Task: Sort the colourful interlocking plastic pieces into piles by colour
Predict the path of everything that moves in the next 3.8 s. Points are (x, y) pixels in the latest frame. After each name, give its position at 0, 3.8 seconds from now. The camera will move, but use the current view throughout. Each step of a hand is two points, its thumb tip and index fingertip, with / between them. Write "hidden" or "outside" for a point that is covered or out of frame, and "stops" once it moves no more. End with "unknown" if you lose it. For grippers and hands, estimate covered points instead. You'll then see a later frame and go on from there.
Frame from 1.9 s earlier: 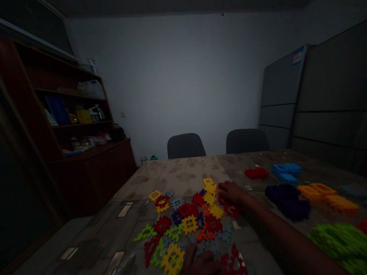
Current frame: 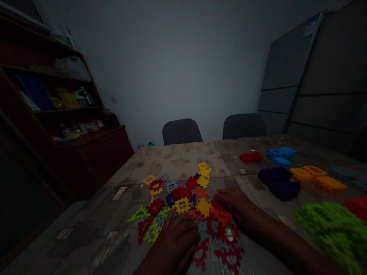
red gear-shaped piece: (218, 204) (251, 270)
left hand: (190, 241)/(202, 239) (203, 255)/(218, 254)
right hand: (221, 207)/(213, 204) outside/(229, 243)

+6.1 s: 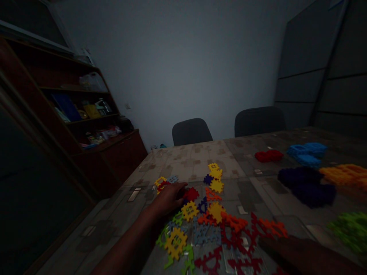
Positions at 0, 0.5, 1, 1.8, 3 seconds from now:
red gear-shaped piece: (190, 195) (194, 194) (203, 204) (229, 234) (235, 260)
dark purple square piece: hidden hidden (198, 204) (245, 234) (225, 217)
yellow square piece: (189, 211) (189, 211) (203, 237) hidden hidden
left hand: (180, 201)/(188, 186) (195, 197)/(192, 193) (200, 206)/(205, 192) (216, 251)/(224, 242) outside/(223, 261)

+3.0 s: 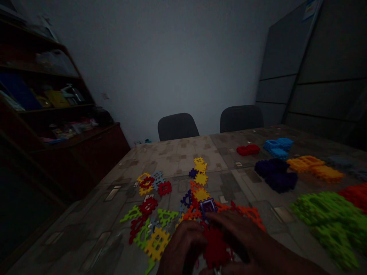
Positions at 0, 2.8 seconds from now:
red gear-shaped piece: (215, 246) (192, 256)
left hand: (211, 271)/(204, 248) (180, 231)/(189, 232)
right hand: outside/(203, 217) (252, 234)/(235, 220)

